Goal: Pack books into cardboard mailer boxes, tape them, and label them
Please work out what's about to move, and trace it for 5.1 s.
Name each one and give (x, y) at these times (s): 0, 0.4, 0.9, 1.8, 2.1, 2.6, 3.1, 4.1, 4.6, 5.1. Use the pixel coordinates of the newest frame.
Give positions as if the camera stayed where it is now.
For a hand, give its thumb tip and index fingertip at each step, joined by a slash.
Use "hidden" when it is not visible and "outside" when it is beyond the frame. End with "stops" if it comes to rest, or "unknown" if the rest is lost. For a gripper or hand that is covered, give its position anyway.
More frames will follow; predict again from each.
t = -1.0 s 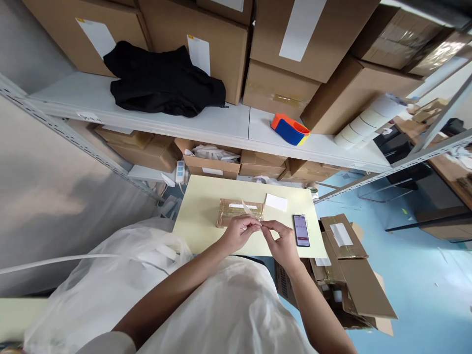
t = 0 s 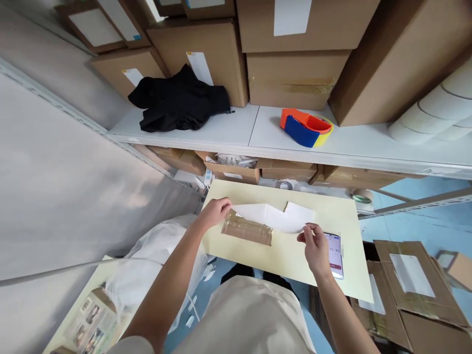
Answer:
taped cardboard mailer package: (247, 227) (247, 227) (247, 227) (247, 227) (247, 226) (249, 224) (249, 226) (252, 226) (383, 293) outside
white adhesive label: (288, 221) (297, 249) (250, 244) (242, 254) (248, 227) (249, 224) (247, 225) (251, 226) (388, 297) outside
white label backing paper: (249, 211) (232, 160) hidden hidden hidden hidden hidden hidden hidden hidden
left hand: (230, 207)/(231, 212) (227, 163)/(229, 162) (254, 267)/(254, 251) (226, 246)/(228, 249) (234, 223)/(229, 211) (235, 220)/(230, 210) (238, 237)/(242, 220) (232, 224)/(232, 217) (362, 269)/(355, 248) outside/(471, 332)
right hand: (306, 226)/(303, 229) (310, 259)/(307, 261) (262, 246)/(261, 251) (260, 254)/(263, 256) (263, 226)/(269, 222) (265, 224)/(268, 218) (252, 240)/(258, 223) (272, 235)/(277, 229) outside/(438, 344) outside

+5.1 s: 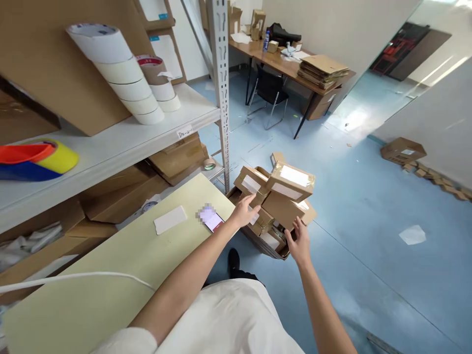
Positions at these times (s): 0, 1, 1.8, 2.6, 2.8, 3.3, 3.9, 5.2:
left hand: (258, 206)/(257, 195) outside unknown
right hand: (287, 230)/(297, 216) outside unknown

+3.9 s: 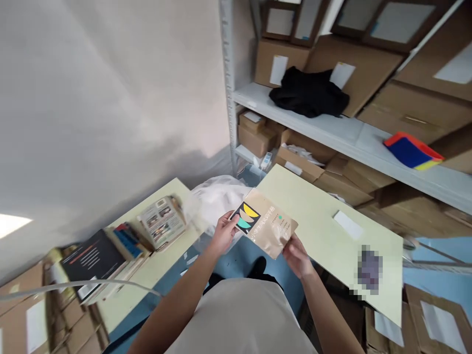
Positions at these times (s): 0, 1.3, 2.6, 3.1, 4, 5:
tan book with colorful logo: (264, 222) (331, 208) (348, 207) (346, 210) (355, 208) (314, 220)
left hand: (240, 215)/(242, 213) (312, 209)/(307, 209) (322, 202)/(319, 206) (322, 205)/(318, 206) (322, 204)/(319, 208) (302, 221)/(302, 214)
right hand: (291, 244)/(280, 227) (354, 210)/(348, 209) (364, 199)/(365, 204) (381, 210)/(373, 208) (371, 201)/(364, 202) (328, 227)/(324, 223)

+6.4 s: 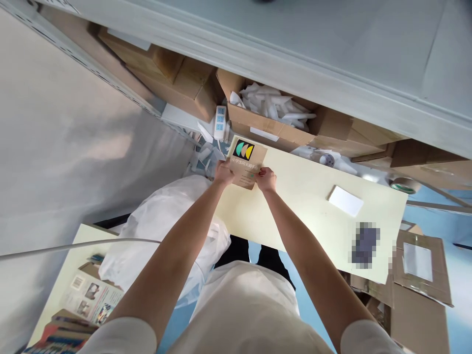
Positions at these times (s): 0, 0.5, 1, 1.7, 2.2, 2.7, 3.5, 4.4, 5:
orange and blue tape dispenser: outside outside outside (354, 238) (337, 232) stops
left hand: (230, 174)/(232, 161) (278, 173)/(276, 158) outside (345, 249)/(344, 235) (328, 244)/(326, 229) (319, 259)/(310, 241) (233, 320)/(232, 307) (143, 306)/(123, 296) outside/(102, 351)
right hand: (256, 175)/(258, 171) (335, 211)/(332, 203) outside (355, 255)/(363, 246) (339, 247)/(346, 235) (357, 266)/(372, 254) (268, 291)/(259, 282) (141, 281)/(111, 291) outside

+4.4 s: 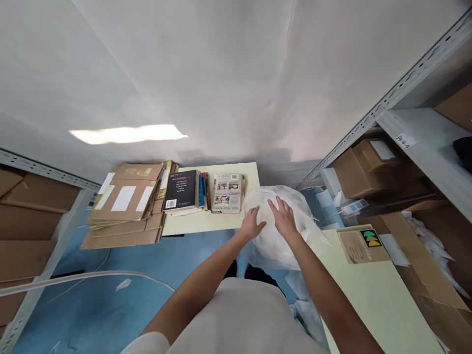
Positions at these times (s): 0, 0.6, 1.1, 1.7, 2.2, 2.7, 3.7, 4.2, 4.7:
tan book with colorful logo: (364, 245) (364, 245) (364, 245) (364, 245) (364, 245) (364, 245) (381, 250) (356, 335) (352, 331)
white foam wrapping sheet: hidden (281, 219) (337, 234) (453, 335) (388, 339) (379, 322) (360, 290) (360, 290) (359, 298)
left hand: (264, 223)/(261, 208) (272, 217)/(269, 217) (302, 208)/(297, 207) (358, 243)/(350, 237) (339, 270)/(361, 252) (342, 293)/(365, 282) unknown
right hand: (279, 215)/(268, 201) (299, 214)/(304, 218) (427, 252)/(403, 241) outside outside (365, 349)/(387, 351) (393, 273)/(388, 268) outside unknown

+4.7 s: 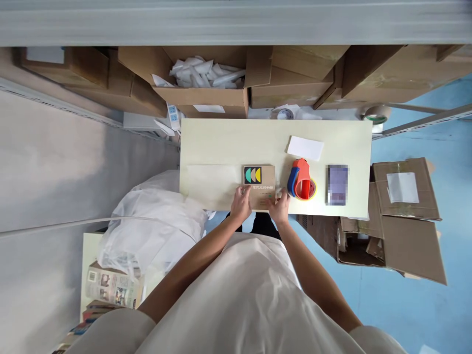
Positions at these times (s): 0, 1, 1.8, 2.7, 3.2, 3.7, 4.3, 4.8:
tan book with colorful logo: (259, 187) (245, 172) (242, 177) (234, 169) (229, 169) (207, 146) (202, 139) (202, 139)
white foam wrapping sheet: (225, 187) (229, 173) (235, 175) (231, 168) (227, 169) (207, 146) (202, 139) (202, 139)
left hand: (246, 204)/(251, 187) (241, 179)/(246, 178) (230, 184)/(229, 175) (223, 172)/(231, 171) (221, 178)/(215, 172) (201, 162)/(200, 156) (203, 166)/(196, 159) (216, 228)/(215, 218)

